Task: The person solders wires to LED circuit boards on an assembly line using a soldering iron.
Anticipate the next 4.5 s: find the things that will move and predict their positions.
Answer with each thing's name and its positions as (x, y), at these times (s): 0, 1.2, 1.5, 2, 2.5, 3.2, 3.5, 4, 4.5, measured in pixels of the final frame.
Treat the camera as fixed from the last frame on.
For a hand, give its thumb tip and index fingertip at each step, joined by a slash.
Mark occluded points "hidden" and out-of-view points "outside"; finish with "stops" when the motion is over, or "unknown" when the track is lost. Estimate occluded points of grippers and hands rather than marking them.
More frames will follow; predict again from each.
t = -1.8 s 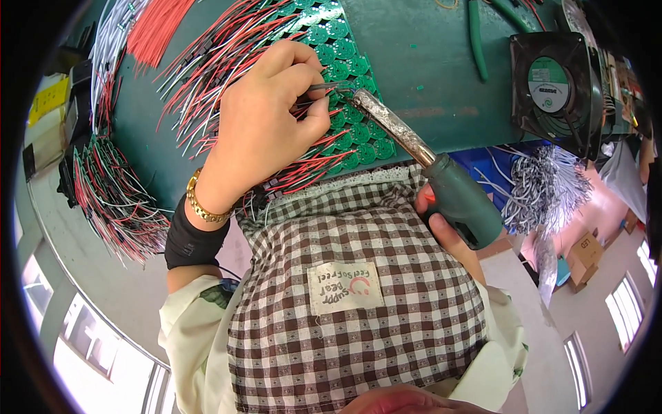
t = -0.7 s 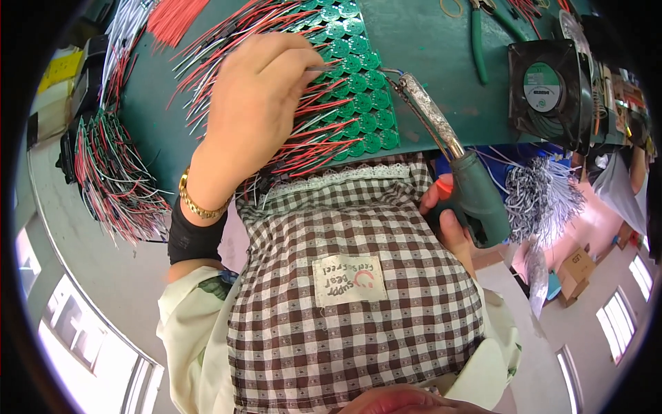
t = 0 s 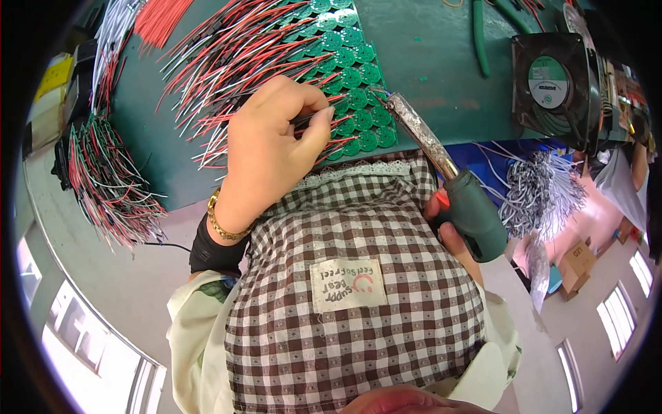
green soldering gun: (462, 189) (467, 190) (460, 197) (462, 210) (458, 207) (471, 220) (463, 219) (465, 217) (482, 211)
bunch of short black wires: (306, 118) (309, 129) (310, 129) (319, 135) (321, 138) (328, 150) (335, 157) (338, 161) (339, 162)
left hand: (322, 113)/(321, 108) (323, 122)/(318, 119) (324, 120)/(319, 118) (330, 131)/(328, 129) (330, 132)/(328, 131) (339, 143)/(336, 140) (341, 149)/(343, 143) stops
right hand: (446, 232)/(453, 203) (451, 190)/(436, 206) (448, 196)/(437, 213) (447, 230)/(440, 226) (437, 235)/(437, 222) (455, 217)/(442, 227) (447, 206)/(434, 214) (451, 237)/(436, 236) (454, 242)/(446, 220)

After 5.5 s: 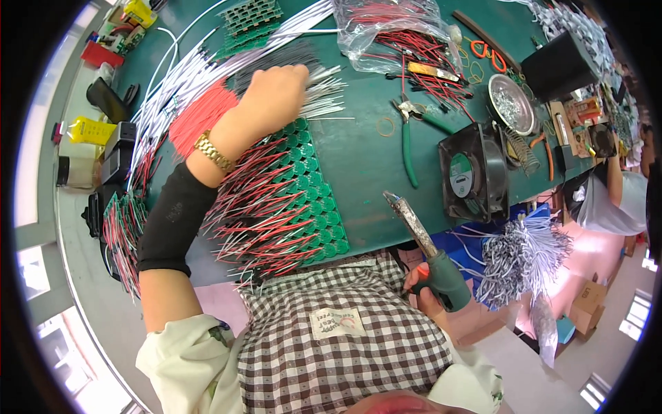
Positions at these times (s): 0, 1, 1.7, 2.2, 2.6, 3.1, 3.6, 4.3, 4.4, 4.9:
green soldering gun: (439, 266) (448, 258) (429, 206) (409, 172) (394, 175) (383, 174) (404, 173) (405, 183) (405, 180) (410, 180)
bunch of short white wires: (308, 83) (317, 131) (275, 117) (290, 137) (285, 140) (284, 139) (284, 134) (276, 141) (277, 138) (279, 148)
left hand: (294, 88)/(293, 84) (330, 152)/(327, 141) (274, 119)/(276, 113) (294, 141)/(293, 136) (288, 141)/(285, 135) (288, 140)/(285, 138) (284, 141)/(280, 139) (279, 143)/(276, 140) (281, 144)/(278, 140) (287, 158)/(283, 151)
right hand: (422, 291)/(415, 269) (429, 288)/(427, 256) (409, 258)/(404, 222) (402, 233)/(394, 197) (390, 234)/(383, 203) (380, 227)/(376, 209) (387, 229)/(384, 198) (387, 228)/(385, 200) stops

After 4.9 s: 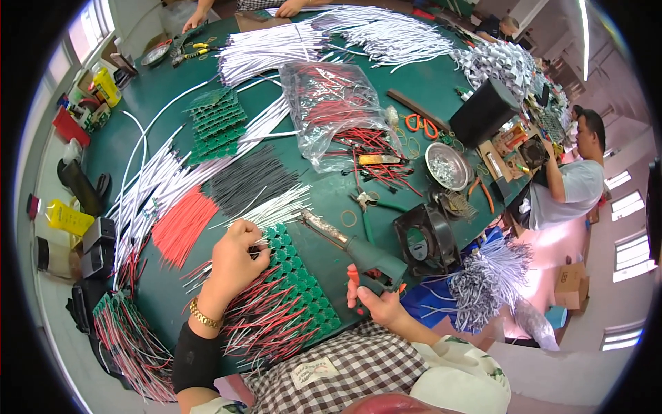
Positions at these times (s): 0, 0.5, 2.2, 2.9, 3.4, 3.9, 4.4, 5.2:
green soldering gun: (362, 253) (365, 250) (338, 268) (373, 268) (366, 278) (359, 281) (350, 281) (338, 283)
bunch of short white wires: (258, 245) (256, 247) (256, 241) (256, 240) (240, 231) (259, 255) stops
left hand: (265, 252)/(261, 247) (263, 252)/(259, 249) (262, 248)/(257, 243) (261, 247)/(256, 244) (246, 234)/(241, 231) (265, 260)/(263, 253) stops
right hand: (355, 291)/(348, 270) (360, 290)/(350, 268) (341, 305)/(339, 304) (369, 310)/(359, 285) (362, 319)/(353, 293) (355, 325)/(346, 296) (349, 324)/(341, 298) (339, 325)/(337, 318)

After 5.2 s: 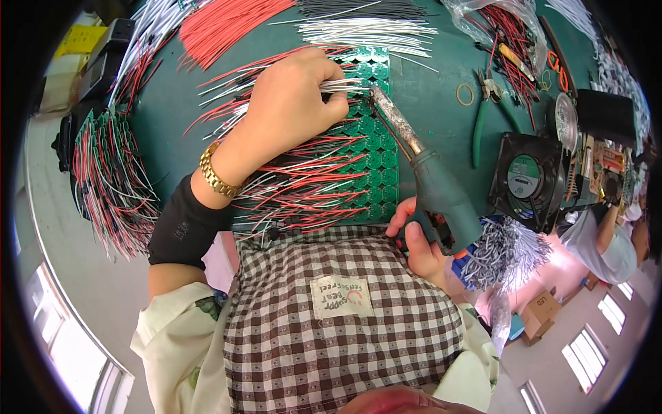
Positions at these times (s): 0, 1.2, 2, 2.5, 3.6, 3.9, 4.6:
green soldering gun: (429, 169) (432, 194) (451, 198) (459, 205) (423, 211) (444, 210) (439, 221)
bunch of short white wires: (333, 86) (335, 99) (338, 100) (340, 76) (339, 120) (344, 115) (338, 123)
left hand: (339, 93)/(334, 81) (338, 106)/(337, 95) (343, 103)/(337, 99) (340, 93)/(340, 82) (339, 126)/(337, 115) (344, 123)/(338, 113) (333, 128)/(331, 120)
right hand: (404, 225)/(402, 213) (408, 244)/(408, 205) (426, 246)/(423, 201) (429, 250)/(431, 205) (405, 254)/(399, 232) (421, 254)/(416, 216) (411, 247)/(414, 219)

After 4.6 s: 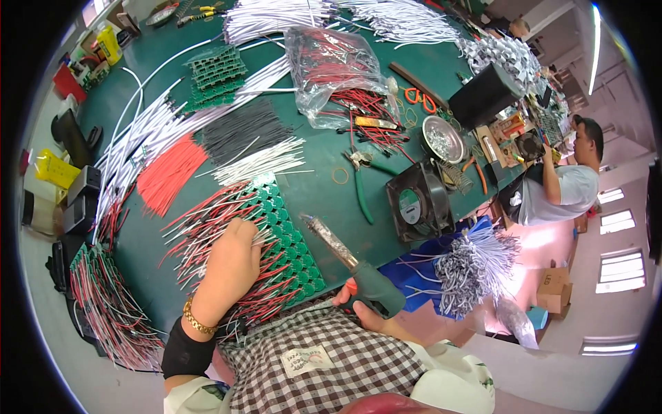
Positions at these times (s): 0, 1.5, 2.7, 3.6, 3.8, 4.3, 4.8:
green soldering gun: (365, 277) (366, 284) (356, 281) (376, 283) (370, 290) (364, 291) (375, 287)
bunch of short white wires: (259, 238) (268, 248) (270, 252) (268, 251) (274, 262) stops
left hand: (257, 243)/(253, 238) (267, 254)/(264, 247) (268, 253)/(265, 250) (270, 256)/(266, 251) (275, 265)/(272, 259) stops
right hand: (353, 307)/(346, 285) (361, 315)/(350, 291) (353, 311)/(346, 293) (368, 311)/(361, 288) (365, 318)/(356, 293) (362, 321)/(354, 302) (368, 318)/(359, 294)

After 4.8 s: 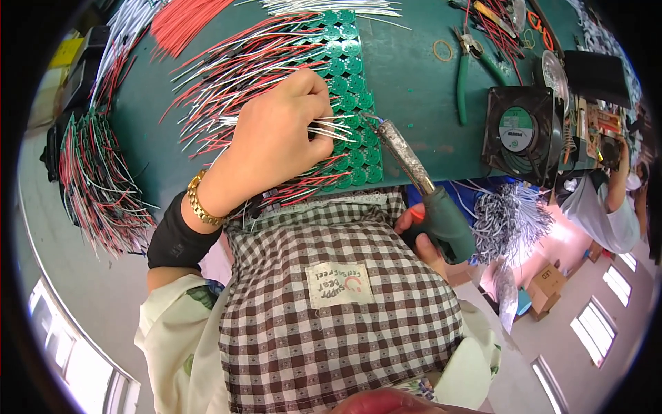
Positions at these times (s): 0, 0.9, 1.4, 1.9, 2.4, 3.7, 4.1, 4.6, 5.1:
green soldering gun: (439, 204) (442, 204) (446, 208) (451, 211) (439, 221) (433, 226) (436, 222) (439, 226) (425, 234)
bunch of short white wires: (322, 127) (320, 127) (317, 126) (312, 151) (319, 156) (314, 156) (316, 155) (317, 196) (320, 183)
left hand: (321, 128)/(318, 123) (318, 130)/(316, 124) (316, 127)/(317, 119) (303, 135)/(328, 116) (317, 153)/(324, 143) (311, 158)/(315, 151) (311, 154)/(316, 149) (325, 177)/(333, 167) (321, 173)/(323, 169)
right hand: (419, 241)/(415, 203) (418, 239)/(419, 199) (421, 240)/(418, 212) (427, 242)/(423, 210) (414, 254)/(412, 223) (408, 219)/(404, 235) (415, 218)/(406, 234) (421, 229)/(408, 237) (408, 225)/(404, 242)

